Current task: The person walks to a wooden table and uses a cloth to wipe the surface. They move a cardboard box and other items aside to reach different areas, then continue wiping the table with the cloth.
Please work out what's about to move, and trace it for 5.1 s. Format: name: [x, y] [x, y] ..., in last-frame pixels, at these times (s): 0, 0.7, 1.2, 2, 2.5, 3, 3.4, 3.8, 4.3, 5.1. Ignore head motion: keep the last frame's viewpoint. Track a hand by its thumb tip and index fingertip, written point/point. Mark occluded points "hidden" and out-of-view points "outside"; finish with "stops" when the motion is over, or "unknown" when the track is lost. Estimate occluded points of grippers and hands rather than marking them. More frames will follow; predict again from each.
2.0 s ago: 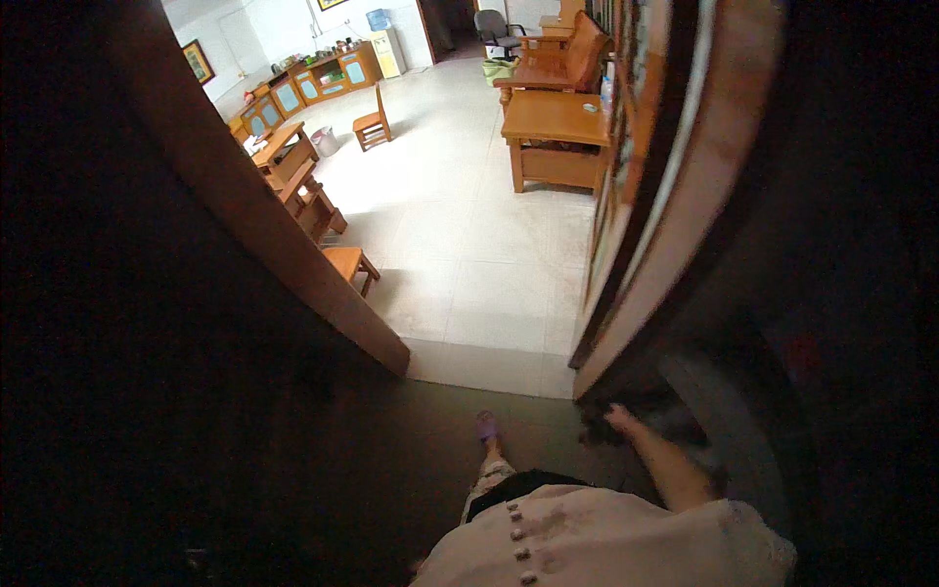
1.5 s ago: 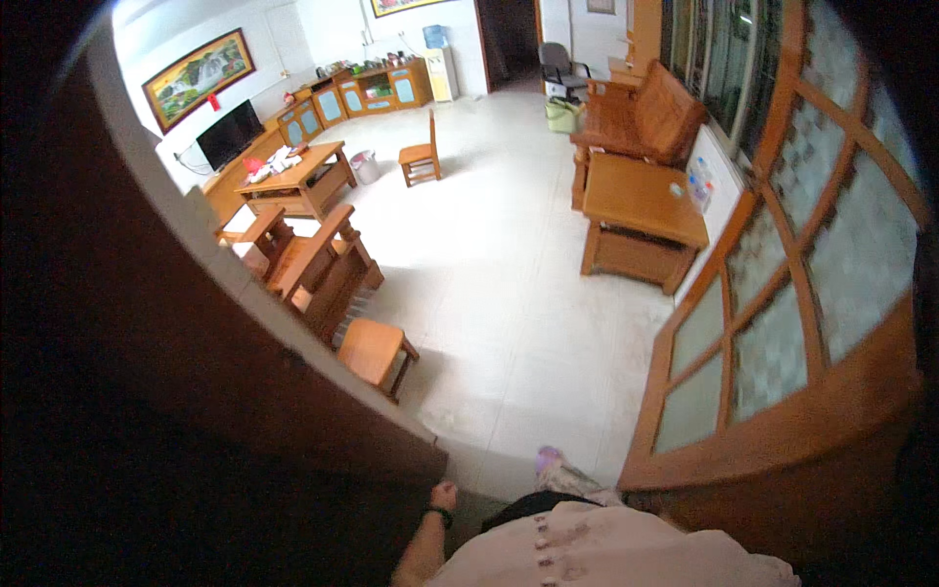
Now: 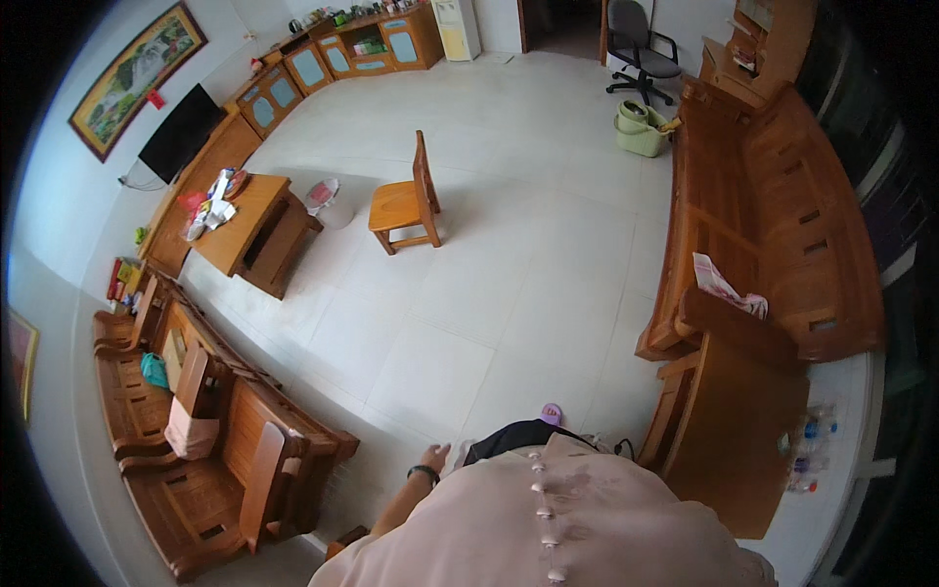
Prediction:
dark brown cloth: hidden [591, 235] [543, 129] [447, 73] [410, 57] [401, 61] [376, 56] [319, 35] [307, 24] [304, 28]
left hand: [449, 448]/[442, 445] [417, 238]/[415, 246] [423, 182]/[424, 188] [372, 102]/[374, 105] [354, 104]/[356, 107] [329, 97]/[329, 100] [319, 79]/[320, 82] [305, 91]/[306, 93] [286, 45]/[286, 46] [286, 34]/[287, 34]
right hand: [641, 458]/[643, 460] [582, 229]/[587, 233] [538, 122]/[541, 130] [475, 88]/[479, 92] [408, 54]/[409, 57] [398, 60]/[403, 60] [371, 55]/[377, 56] [319, 33]/[319, 33] [307, 22]/[308, 21] [292, 28]/[292, 30]

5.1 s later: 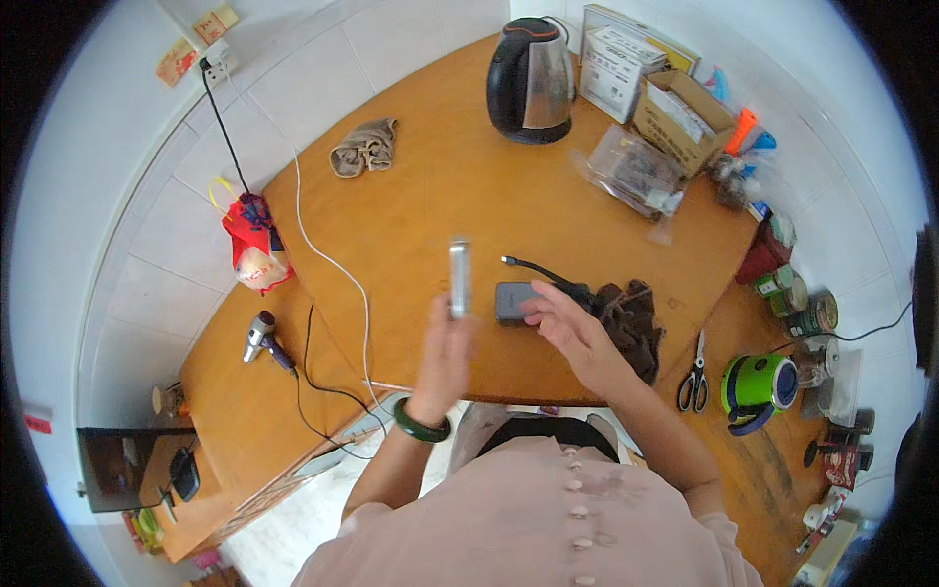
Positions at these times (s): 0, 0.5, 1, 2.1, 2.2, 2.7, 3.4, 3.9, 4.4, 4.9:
steel knife: [459, 279] [667, 282] [646, 264] [662, 176] [661, 179] [558, 203] [625, 152] [628, 144] stops
steel and black electric kettle: [530, 82] [530, 82] [522, 76] [468, 77] stops
clear plastic container in a bag: [635, 172] [635, 172] [635, 172] [635, 175] [636, 175] [541, 203] [524, 223] stops
left hand: [468, 317]/[470, 297] [507, 146]/[478, 118] [502, 77]/[499, 73] [440, 74]/[427, 73] [434, 74]/[417, 71] [518, 160]/[520, 154] [471, 157]/[487, 173] stops
right hand: [548, 321]/[535, 293] [636, 287]/[637, 281] [629, 331]/[633, 318] [662, 219]/[673, 213] [660, 219]/[670, 213] [586, 245]/[586, 225] [636, 169]/[642, 166] [640, 157]/[646, 154] stops

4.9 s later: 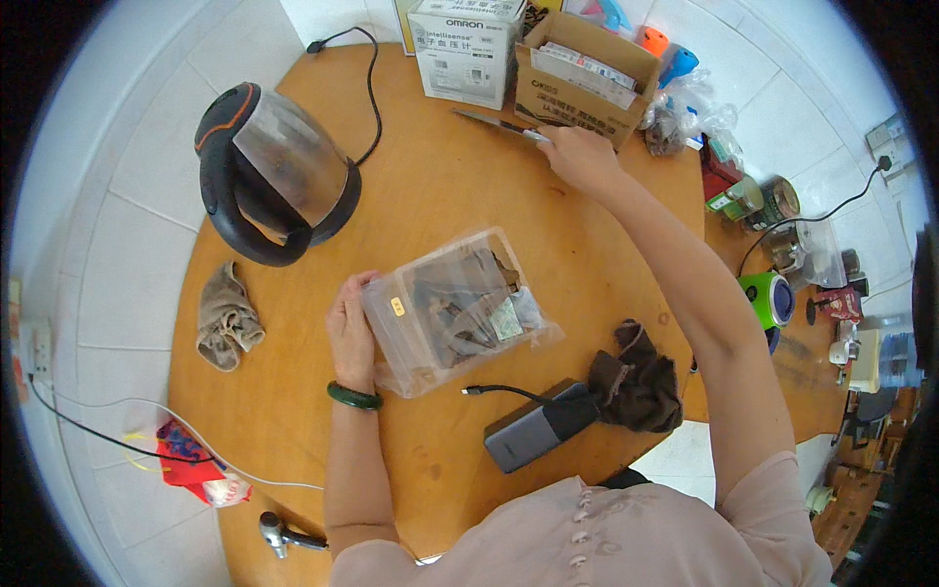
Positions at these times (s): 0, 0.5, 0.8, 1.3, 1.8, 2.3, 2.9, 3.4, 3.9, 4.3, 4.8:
steel knife: [514, 128] [512, 126] [515, 130] [517, 130] [510, 145] [538, 171] stops
right hand: [542, 145]/[549, 143] [543, 144]/[544, 134] [542, 148]/[549, 145] [547, 145]/[550, 141] [548, 160]/[548, 150] [574, 190]/[571, 180] stops

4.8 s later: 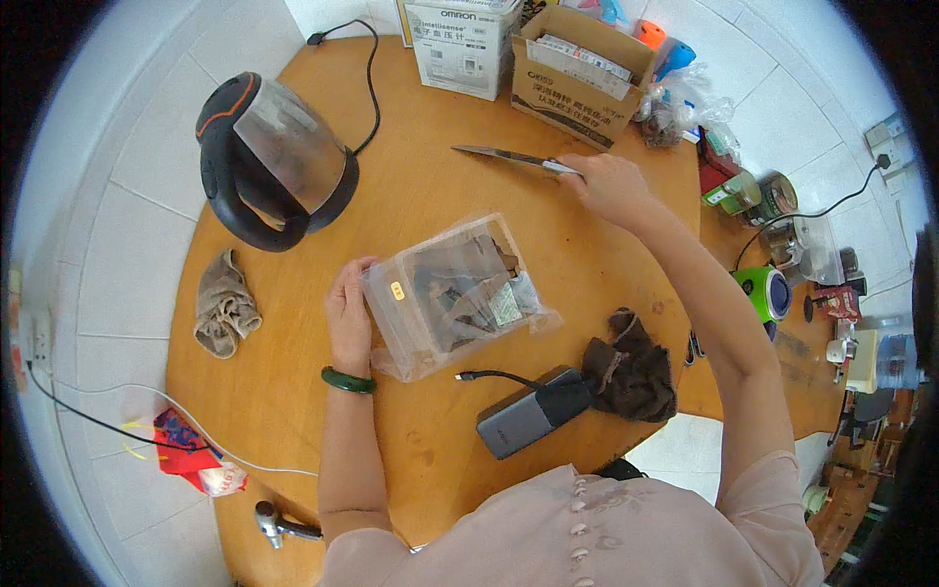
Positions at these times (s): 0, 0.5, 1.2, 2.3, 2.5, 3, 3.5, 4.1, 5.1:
dark brown cloth: [629, 370] [629, 370] [649, 365] [525, 165] [609, 311] [422, 117] [414, 132] stops
steel knife: [528, 160] [648, 211] [772, 371] [760, 383] [759, 368] [744, 366] [730, 357] [721, 346] [726, 351]
clear plastic container in a bag: [449, 293] [472, 290] stops
left hand: [353, 266]/[376, 266] [325, 281]/[329, 260] [635, 371]/[655, 356] [517, 182]/[527, 163] [599, 304]/[619, 292] [443, 123]/[428, 106] [421, 128]/[427, 111] [417, 120]/[430, 104] [409, 125]/[424, 105]
right hand: [569, 179]/[565, 166] [692, 266]/[687, 238] [773, 419]/[778, 395] [762, 407]/[762, 390] [763, 399]/[764, 380] [752, 400]/[752, 388] [741, 390]/[739, 375] stops

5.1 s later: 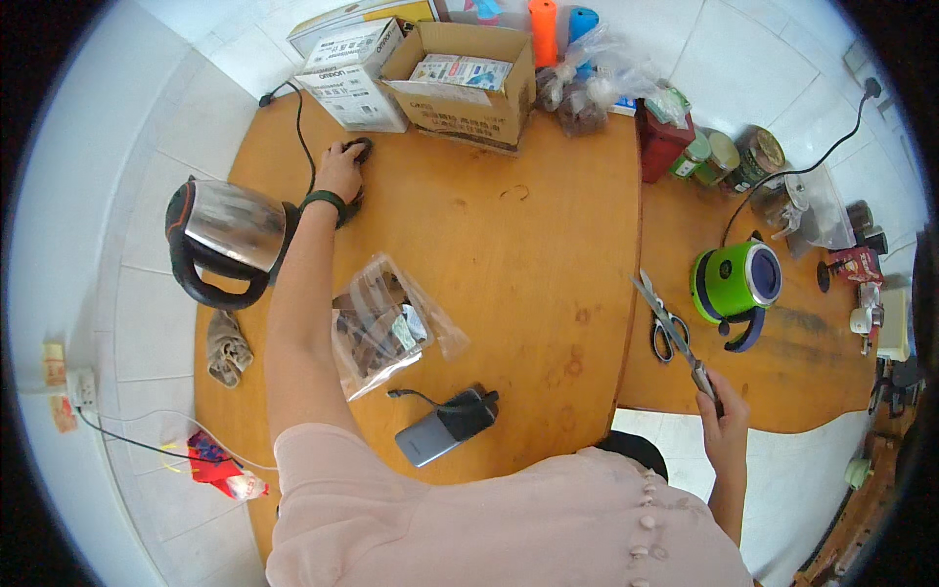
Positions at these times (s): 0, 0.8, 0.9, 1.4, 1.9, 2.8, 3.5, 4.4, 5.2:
dark brown cloth: [352, 167] [514, 218] [529, 251] [490, 286] [519, 316] [559, 317] stops
steel knife: [687, 352] [664, 319] [682, 322] [678, 295] [609, 239] [541, 242] [542, 235] stops
left hand: [350, 166]/[361, 144] [499, 250]/[530, 227] [513, 283]/[546, 258] [490, 286]/[480, 276] [518, 317]/[520, 288] [561, 280]/[512, 252] [563, 271]/[511, 242] stops
right hand: [702, 394]/[703, 374] [675, 359]/[679, 331] [681, 345]/[682, 318] [686, 331]/[680, 312] [636, 266]/[625, 244] [580, 243]/[567, 222] [584, 234]/[573, 215] [586, 228]/[579, 212] [587, 232]/[581, 213]

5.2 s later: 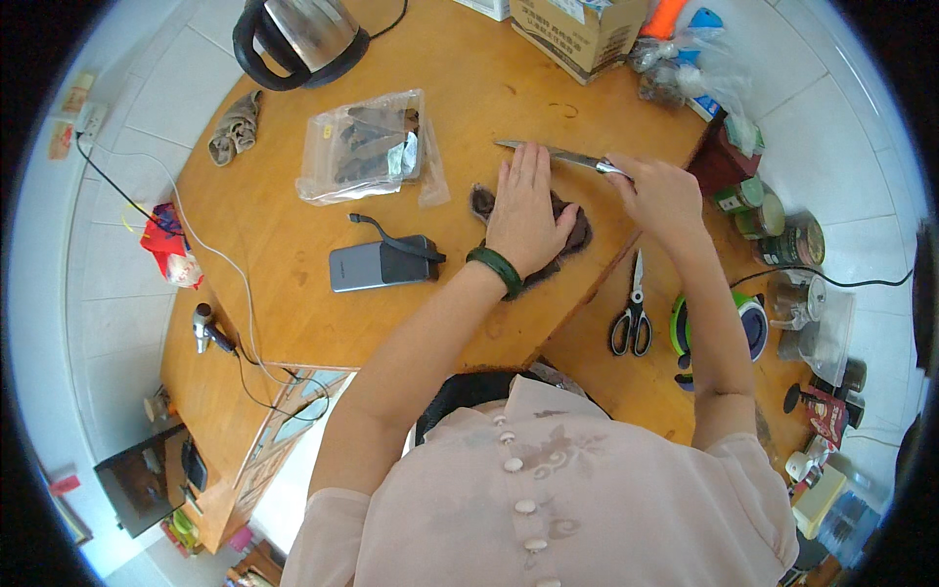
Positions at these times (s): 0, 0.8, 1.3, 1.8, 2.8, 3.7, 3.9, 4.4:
dark brown cloth: [543, 235] [538, 207] [539, 225] [499, 192] [507, 227] stops
steel knife: [572, 157] [636, 142] [656, 176] [647, 181] [569, 159] stops
left hand: [570, 204]/[539, 148] [522, 210]/[546, 180] [541, 252]/[536, 211] [505, 195]/[496, 156] [530, 215]/[515, 147] stops
right hand: [611, 176]/[615, 161] [677, 187]/[676, 169] [684, 221]/[685, 204] [677, 224]/[678, 207] [602, 179]/[612, 169] [608, 176]/[614, 163] stops

